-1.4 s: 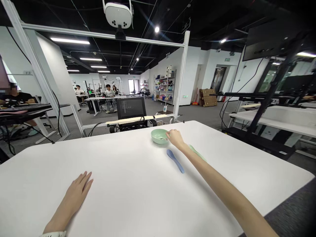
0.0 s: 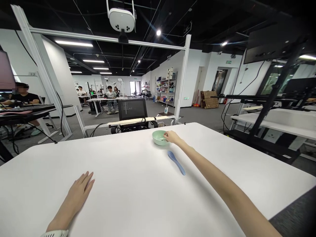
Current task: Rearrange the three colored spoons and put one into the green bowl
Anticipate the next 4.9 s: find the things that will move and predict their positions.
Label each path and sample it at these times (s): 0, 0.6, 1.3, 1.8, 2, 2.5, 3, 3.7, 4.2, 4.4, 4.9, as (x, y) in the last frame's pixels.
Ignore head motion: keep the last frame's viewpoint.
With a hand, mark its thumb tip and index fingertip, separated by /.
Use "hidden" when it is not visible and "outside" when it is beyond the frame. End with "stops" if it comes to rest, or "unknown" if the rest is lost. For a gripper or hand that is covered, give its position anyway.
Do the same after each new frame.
beige spoon: (163, 138) (160, 137) (149, 169) stops
blue spoon: (177, 162) (177, 162) (177, 162) (177, 162) (177, 162) (181, 161) (191, 157) stops
green spoon: (199, 155) (199, 155) (199, 155) (199, 155) (199, 155) (199, 155) (197, 155) (180, 159) (176, 162) stops
right hand: (165, 136)/(165, 136) (161, 136)/(160, 135) (151, 171)/(148, 171) (150, 171)/(147, 169) (153, 164)/(152, 163) (180, 159)/(179, 160) (192, 152)/(193, 152) (178, 157)/(182, 163) (174, 159)/(179, 167) stops

